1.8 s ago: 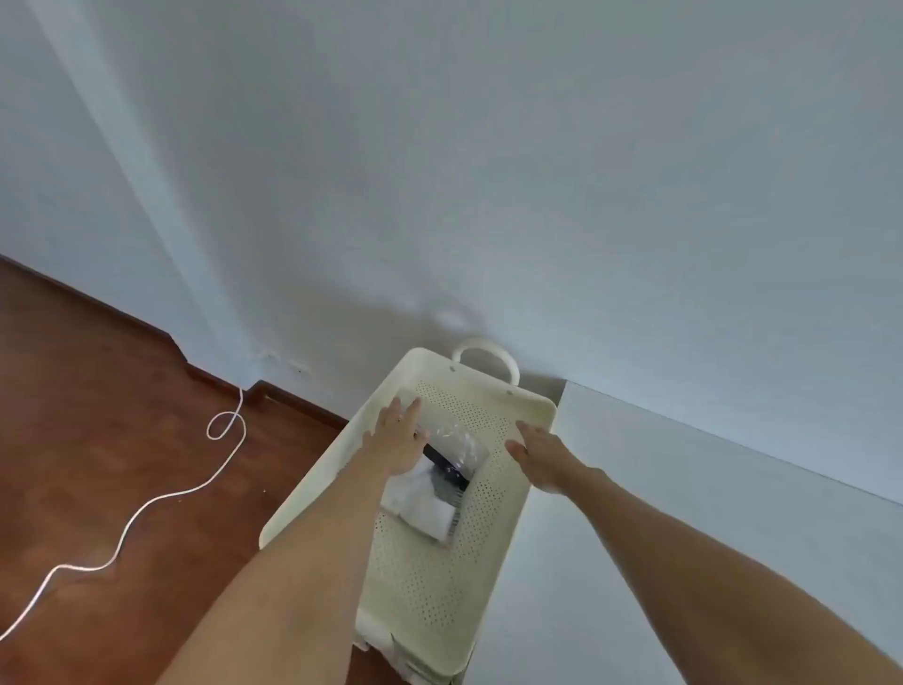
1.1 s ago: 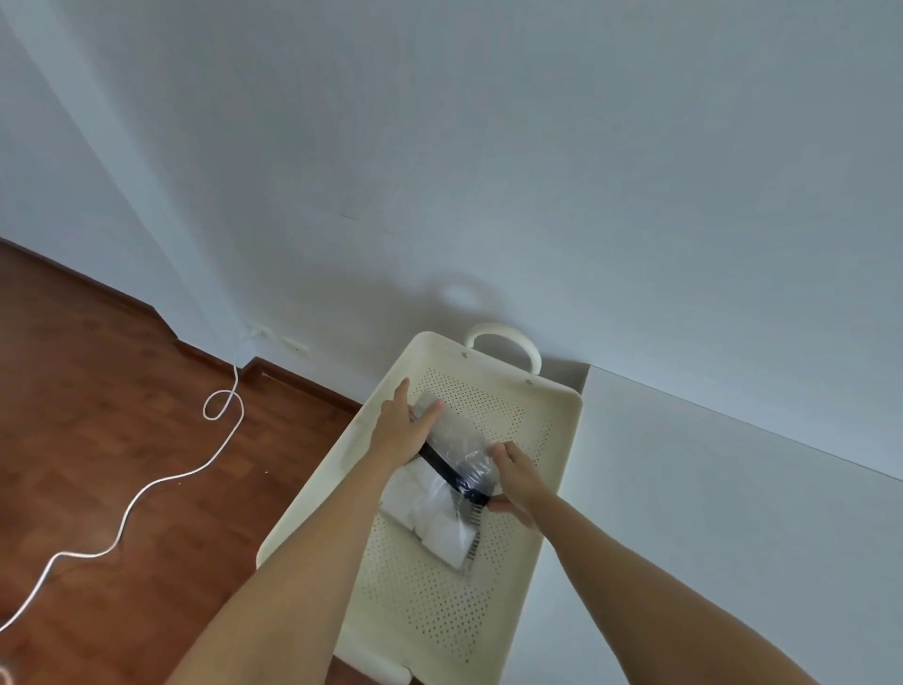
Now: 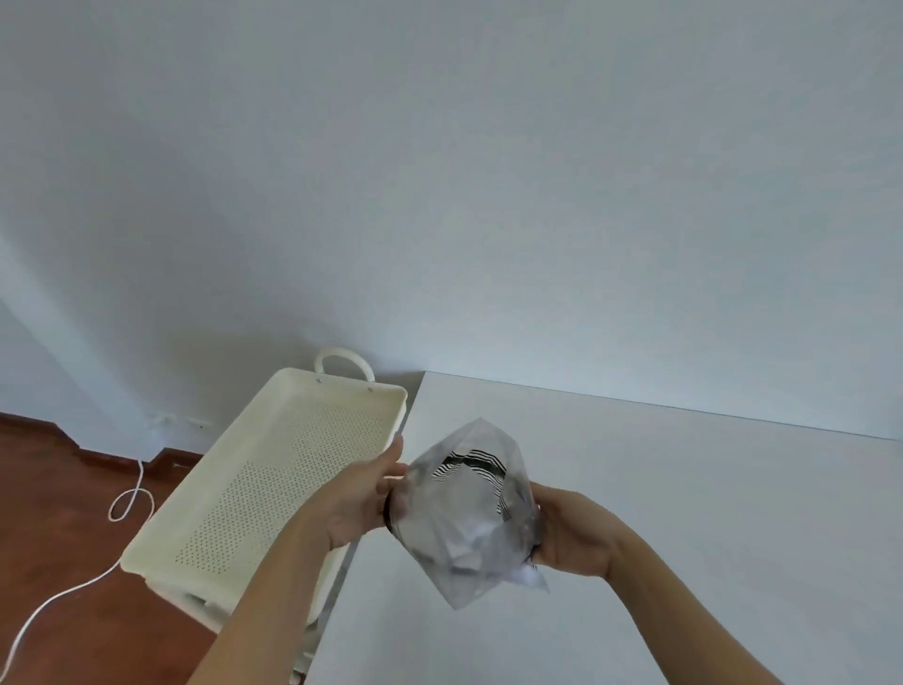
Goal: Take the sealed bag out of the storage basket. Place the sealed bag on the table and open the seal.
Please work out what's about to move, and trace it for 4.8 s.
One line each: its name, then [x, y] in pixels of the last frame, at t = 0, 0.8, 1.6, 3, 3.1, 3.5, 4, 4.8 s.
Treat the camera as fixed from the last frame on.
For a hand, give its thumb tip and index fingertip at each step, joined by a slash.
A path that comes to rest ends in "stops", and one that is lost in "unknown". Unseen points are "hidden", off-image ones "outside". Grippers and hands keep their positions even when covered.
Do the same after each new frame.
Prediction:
clear zip bag with black seal and white contents: [464, 513] [558, 542] [561, 587] [570, 544] [560, 538] [565, 517] [564, 523] [558, 501]
left hand: [409, 439]/[424, 482] [508, 500]/[485, 496] [569, 490]/[568, 524] [546, 450]/[546, 483] [543, 454]/[546, 475] [522, 447]/[524, 445] [566, 502]/[574, 476] [524, 434]/[524, 432]
right hand: [506, 490]/[481, 500] [619, 536]/[620, 543] [577, 495]/[573, 500] [604, 489]/[605, 501] [606, 505]/[613, 531] [612, 528]/[638, 546] [580, 509]/[588, 518] [607, 507]/[627, 525]

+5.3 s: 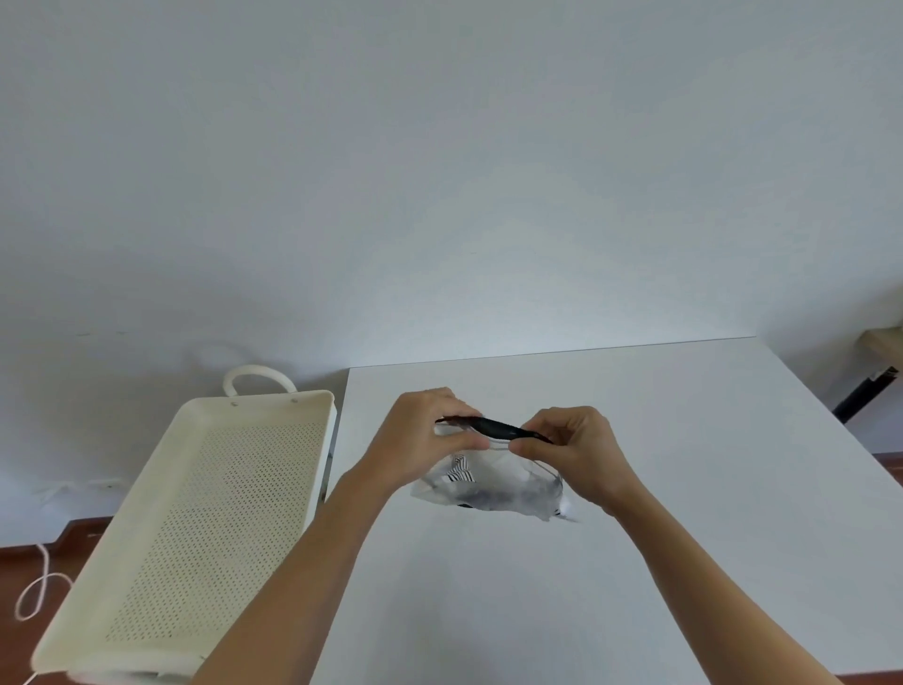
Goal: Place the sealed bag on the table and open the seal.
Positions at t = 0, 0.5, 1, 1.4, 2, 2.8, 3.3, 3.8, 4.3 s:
clear zip bag with black seal and white contents: [494, 472] [486, 458] [481, 463] [490, 468] [498, 449] [479, 476] [507, 478] [509, 478] [514, 471]
left hand: [492, 442]/[490, 420] [473, 411]/[468, 411] [471, 431]/[466, 410] [501, 436]/[492, 435] [487, 404]/[476, 411] [502, 395]/[502, 397] [488, 385]/[484, 393] [475, 387]/[488, 377] [469, 384]/[471, 395]
right hand: [513, 445]/[519, 450] [534, 463]/[545, 467] [520, 444]/[533, 448] [523, 426]/[538, 451] [540, 436]/[563, 449] [538, 414]/[536, 437] [529, 408]/[548, 420] [525, 425]/[534, 431] [543, 431]/[544, 432]

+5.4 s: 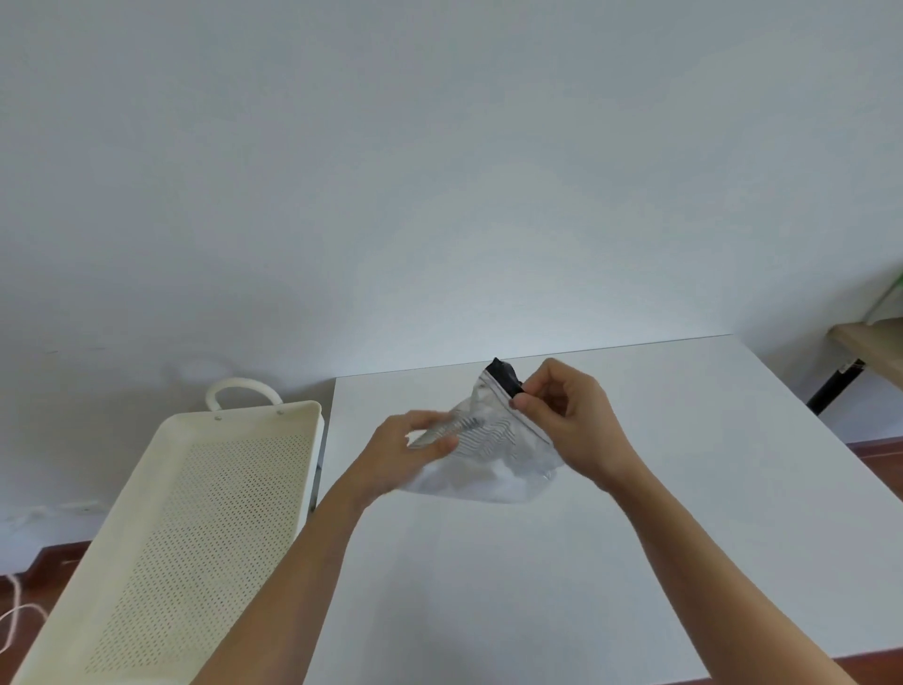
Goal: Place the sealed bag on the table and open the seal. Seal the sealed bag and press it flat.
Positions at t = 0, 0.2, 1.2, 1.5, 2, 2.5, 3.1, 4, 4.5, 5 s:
clear zip bag with black seal and white contents: [487, 446] [501, 452] [514, 453] [513, 440] [483, 420] [469, 433] [484, 453] [502, 432] [485, 422] [475, 403]
left hand: [458, 439]/[457, 423] [457, 436]/[463, 449] [480, 432]/[479, 398] [485, 387]/[494, 388] [416, 345]/[428, 344] [371, 356]/[371, 352] [494, 366]/[491, 373] [532, 356]/[524, 343] [423, 389]/[415, 386] [407, 358]/[400, 361]
right hand: [518, 403]/[530, 405] [527, 392]/[531, 357] [516, 380]/[521, 381] [520, 355]/[523, 338] [558, 445]/[544, 402] [536, 428]/[531, 427] [539, 427]/[536, 430] [515, 396]/[516, 391] [539, 372]/[538, 367] [559, 369]/[562, 374]

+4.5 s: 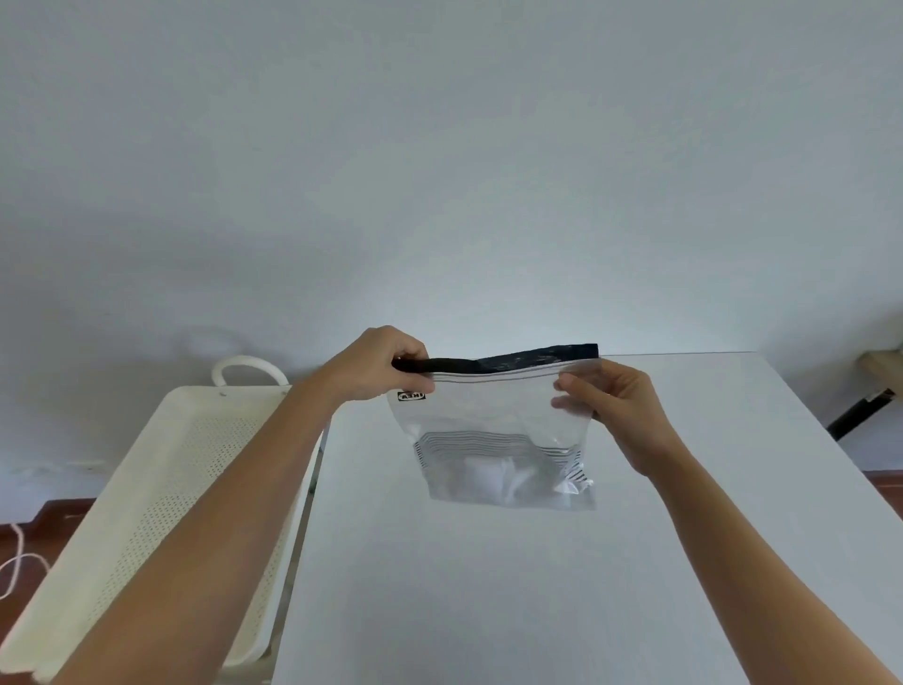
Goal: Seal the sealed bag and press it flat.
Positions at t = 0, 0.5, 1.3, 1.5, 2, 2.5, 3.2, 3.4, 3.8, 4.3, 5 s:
clear zip bag with black seal and white contents: [498, 431] [489, 410] [497, 415] [502, 415] [501, 419] [496, 425] [488, 420] [491, 429] [483, 423] [482, 435] [489, 430]
left hand: [435, 390]/[427, 386] [421, 356]/[413, 358] [446, 365]/[439, 373] [454, 358]/[446, 364] [466, 365]/[453, 370] [471, 362]/[450, 367] [480, 369]/[459, 373] [482, 369]/[470, 376] [489, 371]/[471, 375] [497, 376]/[480, 380] [489, 380]/[485, 377]
right hand: [560, 383]/[560, 378] [580, 381]/[584, 387] [589, 376]/[593, 386] [585, 379]/[600, 391] [582, 367]/[591, 381] [572, 377]/[582, 387] [559, 377]/[562, 384] [558, 378]/[564, 385] [539, 379]/[537, 380] [535, 389]/[533, 389] [537, 378]/[531, 379]

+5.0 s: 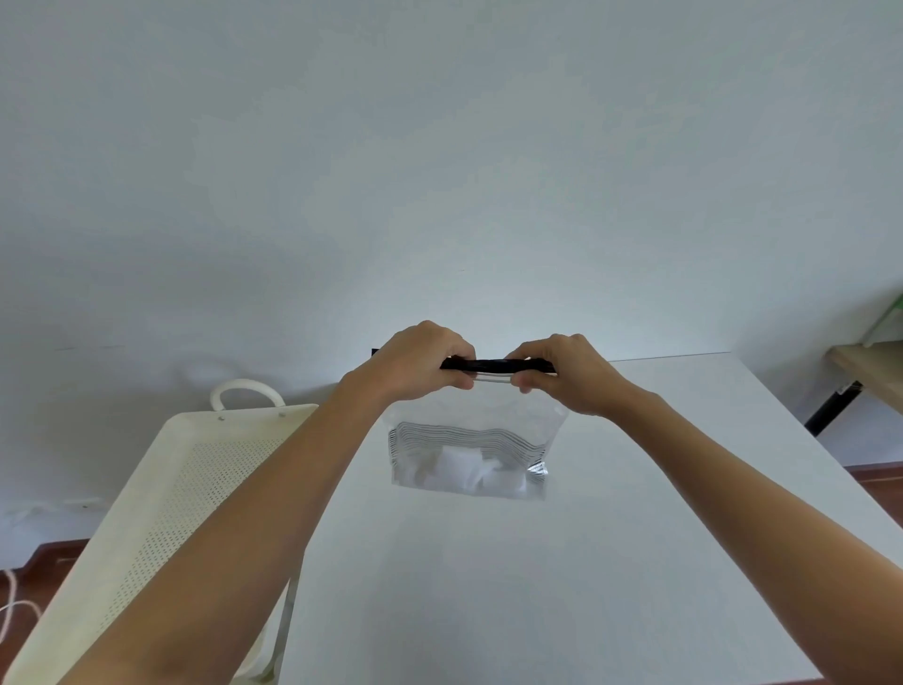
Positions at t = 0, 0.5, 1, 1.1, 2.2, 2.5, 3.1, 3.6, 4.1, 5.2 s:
clear zip bag with black seal and white contents: [473, 425] [471, 416] [474, 427] [475, 426] [489, 436] [480, 464] [485, 567] stops
left hand: [470, 380]/[467, 377] [469, 373]/[465, 375] [479, 371]/[470, 374] [479, 367]/[474, 370] [414, 409]/[410, 409] [405, 427]/[402, 436] [408, 499]/[411, 488] [443, 522]/[419, 496] [466, 560]/[439, 529] [466, 566]/[440, 533]
right hand: [513, 375]/[508, 376] [522, 376]/[522, 380] [518, 371]/[517, 381] [518, 365]/[517, 375] [552, 396]/[550, 401] [547, 432]/[549, 436] [530, 494]/[535, 491] [507, 516]/[525, 486] [500, 553]/[522, 520] [497, 552]/[518, 520]

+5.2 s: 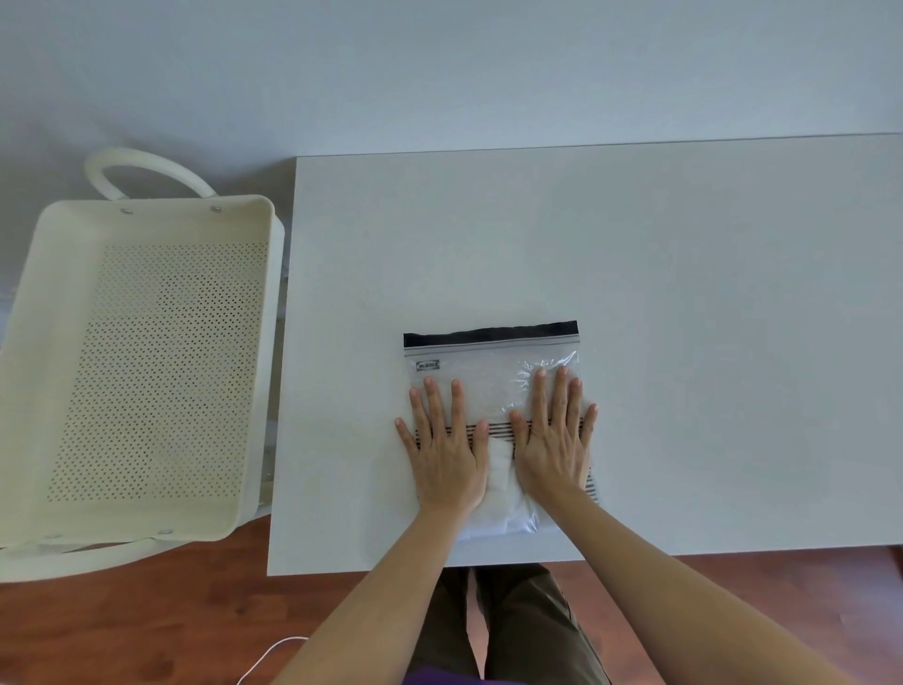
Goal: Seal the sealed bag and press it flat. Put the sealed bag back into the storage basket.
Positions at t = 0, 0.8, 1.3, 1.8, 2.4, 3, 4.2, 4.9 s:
clear zip bag with black seal and white contents: [497, 428] [497, 428] [498, 428] [498, 428] [498, 429] [509, 436] [145, 365] [150, 386]
left hand: [479, 422]/[449, 382] [470, 416]/[440, 378] [490, 394]/[470, 356] [490, 396]/[477, 360] [490, 396]/[476, 359] [430, 455]/[429, 420] [22, 407]/[36, 367] [60, 415]/[77, 367]
right hand: [520, 411]/[549, 372] [526, 409]/[560, 372] [524, 390]/[547, 352] [521, 391]/[536, 353] [520, 390]/[536, 352] [586, 444]/[604, 413] [241, 338]/[245, 356] [238, 400]/[215, 400]

